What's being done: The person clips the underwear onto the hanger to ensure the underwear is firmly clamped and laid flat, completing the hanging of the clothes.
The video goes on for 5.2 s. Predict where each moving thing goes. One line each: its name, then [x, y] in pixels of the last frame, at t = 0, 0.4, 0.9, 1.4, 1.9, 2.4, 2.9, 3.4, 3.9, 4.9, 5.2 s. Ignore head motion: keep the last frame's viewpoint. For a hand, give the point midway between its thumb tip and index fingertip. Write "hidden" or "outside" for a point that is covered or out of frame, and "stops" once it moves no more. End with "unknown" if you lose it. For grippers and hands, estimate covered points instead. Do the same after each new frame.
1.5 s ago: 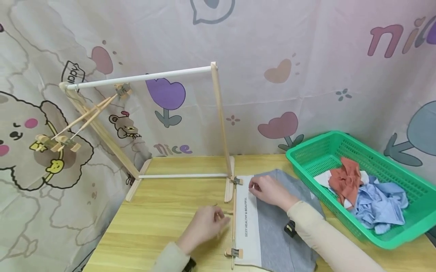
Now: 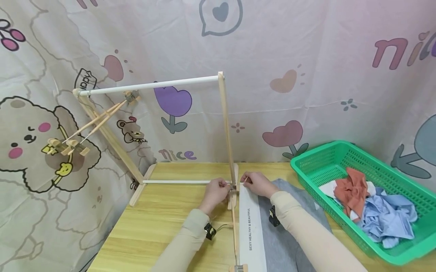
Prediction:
right hand: [239, 185] [238, 187] [238, 187] [237, 184] [236, 184] [236, 184] [237, 183] [237, 183] [237, 183] [243, 186] [250, 197]

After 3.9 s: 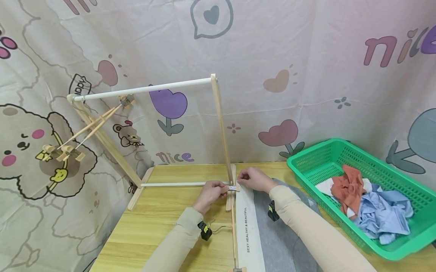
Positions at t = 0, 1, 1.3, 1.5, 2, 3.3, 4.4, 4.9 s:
gray underwear with white waistband: [275, 234] [275, 233] [275, 231] [276, 232] [275, 231] [276, 235] [240, 226] [214, 217]
wooden clip hanger: [234, 227] [233, 228] [234, 228] [234, 229] [233, 229] [234, 225] [215, 193] [197, 182]
left hand: [225, 191] [227, 194] [226, 194] [225, 195] [222, 213] [230, 250] [196, 212] [174, 200]
right hand: [234, 184] [240, 186] [247, 197] [248, 199] [248, 198] [240, 185] [222, 147] [222, 147]

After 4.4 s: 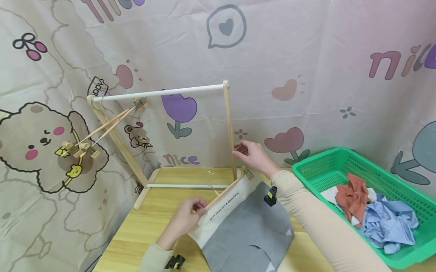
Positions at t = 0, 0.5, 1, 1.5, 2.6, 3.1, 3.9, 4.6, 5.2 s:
gray underwear with white waistband: [245, 228] [220, 218] [202, 209] [181, 189] [162, 152] [161, 156] [168, 152] [164, 152] [164, 152]
wooden clip hanger: [221, 194] [205, 183] [188, 175] [170, 157] [150, 117] [152, 119] [158, 120] [155, 123] [155, 123]
left hand: [203, 212] [182, 200] [164, 190] [145, 172] [126, 125] [131, 134] [145, 130] [181, 143] [219, 177]
right hand: [229, 150] [229, 151] [230, 150] [230, 151] [230, 151] [230, 150] [232, 152] [261, 162] [291, 169]

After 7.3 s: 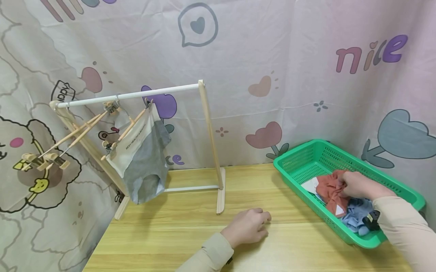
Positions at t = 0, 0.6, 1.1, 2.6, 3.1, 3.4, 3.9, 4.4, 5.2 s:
rust-orange underwear with white waistband: [332, 191] [330, 179] [311, 167] [271, 202] [270, 208] [270, 214] [274, 216] [272, 214] [266, 213]
left hand: [266, 231] [268, 226] [268, 214] [236, 208] [232, 226] [235, 221] [243, 207] [233, 200] [217, 207]
right hand: [341, 193] [335, 167] [321, 146] [256, 231] [257, 244] [270, 251] [269, 266] [268, 261] [273, 267]

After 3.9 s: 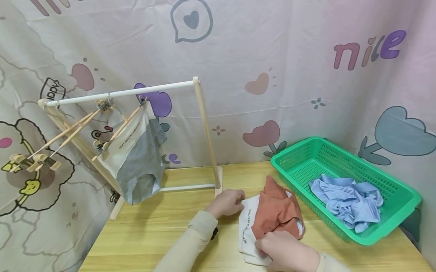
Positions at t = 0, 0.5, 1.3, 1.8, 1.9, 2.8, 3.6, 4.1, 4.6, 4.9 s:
rust-orange underwear with white waistband: [271, 216] [269, 215] [262, 214] [263, 216] [263, 215] [259, 218] [260, 210] [286, 193] [272, 177] [266, 217]
left hand: [240, 206] [230, 199] [214, 206] [214, 203] [213, 203] [209, 204] [224, 176] [238, 142] [240, 143] [228, 179]
right hand: [266, 266] [265, 261] [270, 268] [266, 269] [266, 271] outside [269, 242] [316, 204] [282, 219] [239, 261]

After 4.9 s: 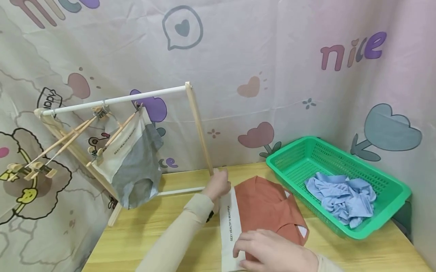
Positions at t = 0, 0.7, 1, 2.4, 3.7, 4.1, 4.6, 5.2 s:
rust-orange underwear with white waistband: [262, 215] [262, 224] stops
left hand: [225, 180] [248, 207] [249, 209] [240, 215] unknown
right hand: [236, 260] [275, 239] unknown

